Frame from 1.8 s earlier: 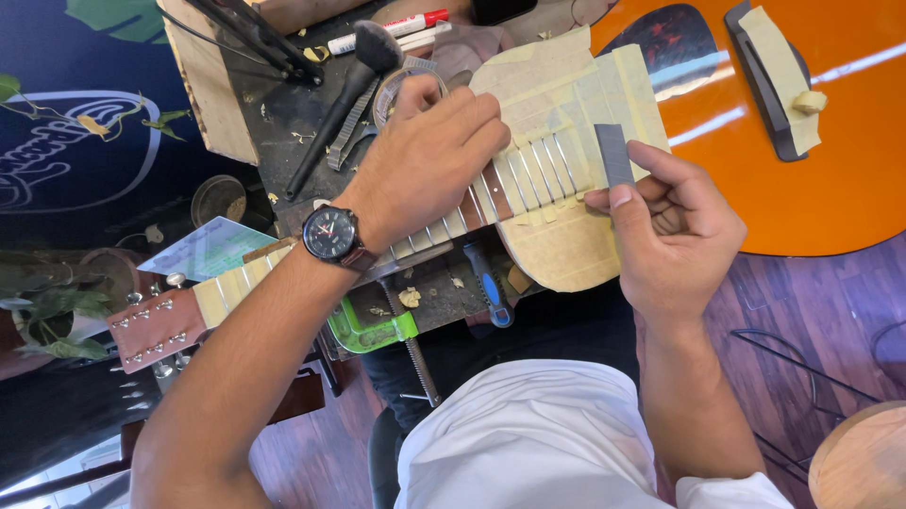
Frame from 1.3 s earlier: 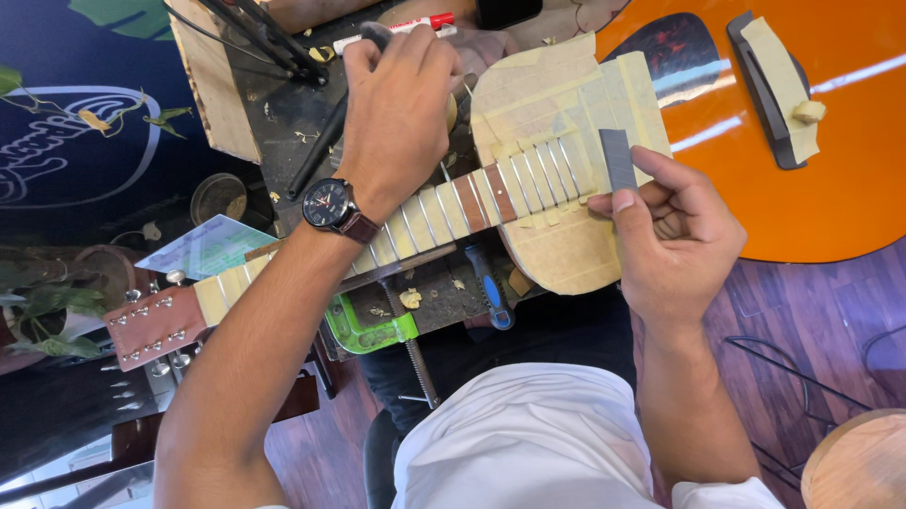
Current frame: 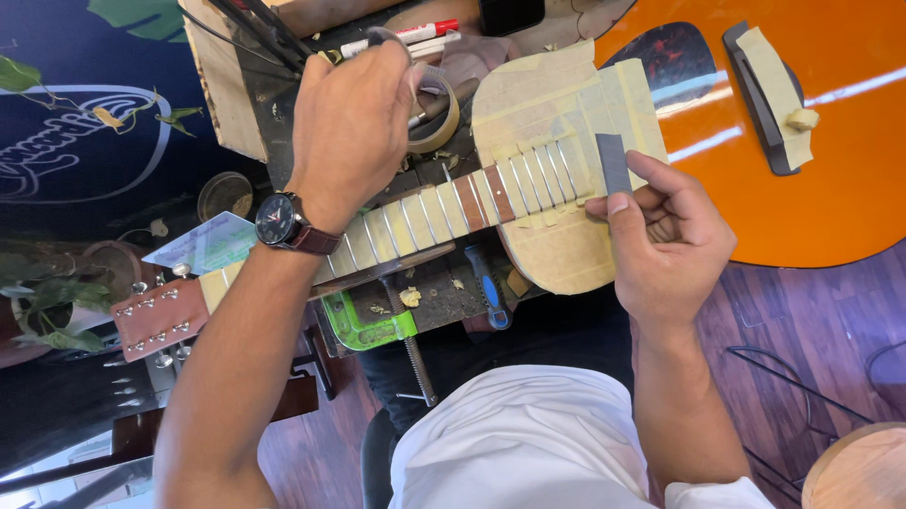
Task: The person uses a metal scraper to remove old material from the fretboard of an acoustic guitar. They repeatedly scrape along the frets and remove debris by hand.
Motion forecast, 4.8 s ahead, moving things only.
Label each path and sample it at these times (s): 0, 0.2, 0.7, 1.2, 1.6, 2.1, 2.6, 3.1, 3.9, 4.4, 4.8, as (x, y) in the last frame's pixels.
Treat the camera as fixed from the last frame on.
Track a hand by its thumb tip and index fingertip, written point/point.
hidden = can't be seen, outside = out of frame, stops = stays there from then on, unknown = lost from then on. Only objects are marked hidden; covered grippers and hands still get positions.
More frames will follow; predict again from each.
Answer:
flat metal scraper blade: (616, 175) (616, 175) (616, 174) (616, 174) (617, 173) (617, 174) (637, 145) (624, 155) stops
left hand: (411, 70)/(391, 93) (404, 91)/(357, 130) (369, 130)/(375, 119) (412, 136)/(355, 145) (474, 173)/(455, 165) (526, 231)/(498, 157) (511, 268)/(531, 222) (511, 262)/(531, 226) (512, 268)/(520, 235) (462, 172)/(467, 181) (474, 153)/(448, 186)
right hand: (618, 190)/(631, 159) (619, 190)/(630, 160) (618, 189)/(631, 158) (621, 191)/(632, 159) (620, 189)/(632, 156) (621, 187)/(631, 155) (636, 176)/(648, 115) (628, 180)/(631, 139) (624, 180)/(636, 141) (629, 172)/(638, 138) (629, 172)/(635, 141)

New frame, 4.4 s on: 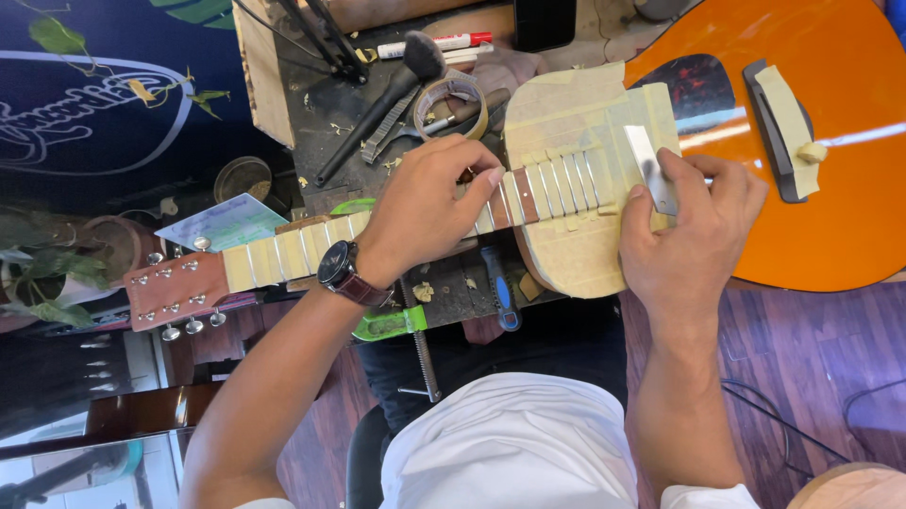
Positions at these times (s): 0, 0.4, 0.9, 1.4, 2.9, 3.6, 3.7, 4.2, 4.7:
strip of masking tape: (512, 199) (512, 199) (512, 199) (512, 199) (631, 214) (632, 297) (684, 289) (728, 279) (711, 284)
left hand: (494, 172)/(495, 181) (503, 156)/(475, 185) (523, 167)/(488, 187) (502, 169)/(495, 180) (521, 203)/(509, 215) (510, 188)/(506, 196) (491, 182)/(484, 188) (424, 180)/(422, 174) (423, 181)/(405, 201)
right hand: (650, 187)/(662, 156) (650, 187)/(659, 157) (650, 187)/(659, 157) (648, 188)/(659, 158) (619, 205)/(614, 189) (637, 284)/(648, 281) (689, 274)/(703, 285) (770, 281)/(809, 248) (673, 308)/(680, 297)

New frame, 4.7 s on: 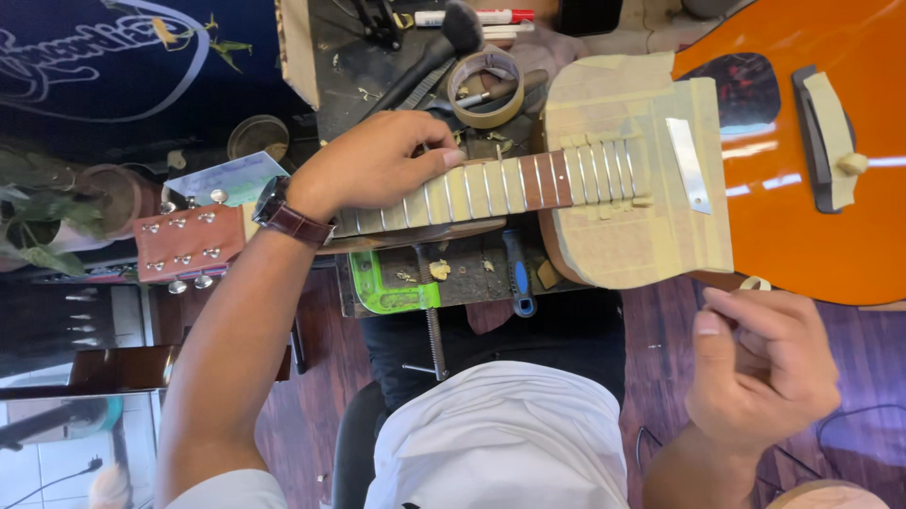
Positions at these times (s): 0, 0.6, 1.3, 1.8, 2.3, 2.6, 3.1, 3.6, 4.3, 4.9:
strip of masking tape: (755, 284) (741, 279) (830, 174) (851, 126) (863, 123) stops
left hand: (463, 154)/(439, 174) (461, 148)/(455, 167) (463, 150)/(456, 165) (464, 150)/(455, 166) (466, 147)/(448, 171) (468, 153)/(463, 171) (491, 151)/(487, 165) (529, 159)/(513, 168) (534, 162)/(517, 165) (517, 154)/(514, 168)
right hand: (707, 306)/(717, 296) (750, 280)/(773, 254) (865, 208)/(852, 169) (905, 154)/(879, 115) outside (781, 226)/(771, 206) (648, 225)/(636, 216) (641, 213)/(626, 207) stops

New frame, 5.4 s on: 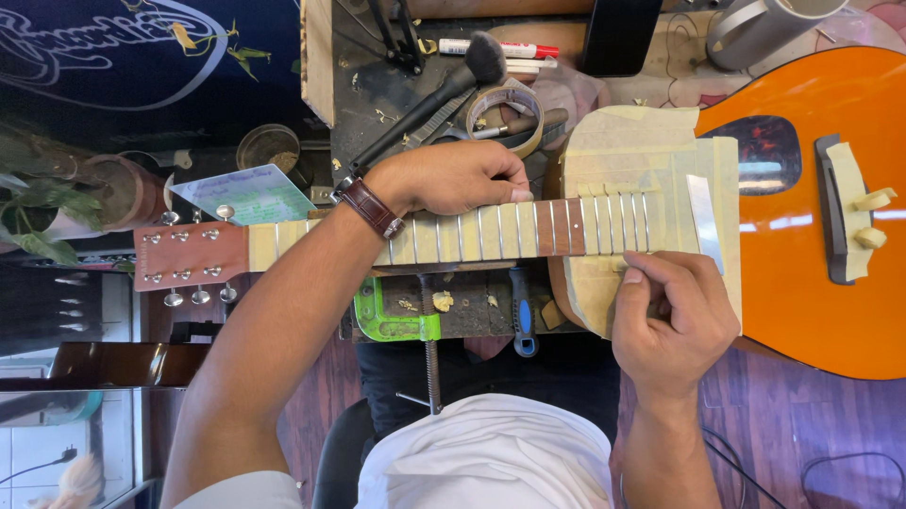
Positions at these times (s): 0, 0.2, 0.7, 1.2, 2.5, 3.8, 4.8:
strip of masking tape: hidden hidden hidden hidden (585, 271) (613, 226) (583, 224)
left hand: (521, 197)/(506, 208) (526, 186)/(506, 202) (545, 201)/(517, 201) (532, 206)/(517, 202) (597, 249)/(562, 254) (604, 191)/(570, 204) (571, 187)/(565, 192)
right hand: (646, 266)/(630, 258) (646, 266)/(630, 258) (647, 267)/(629, 260) (646, 267)/(630, 257) (570, 287)/(582, 280) (630, 250)/(641, 250) (594, 252)/(583, 262)

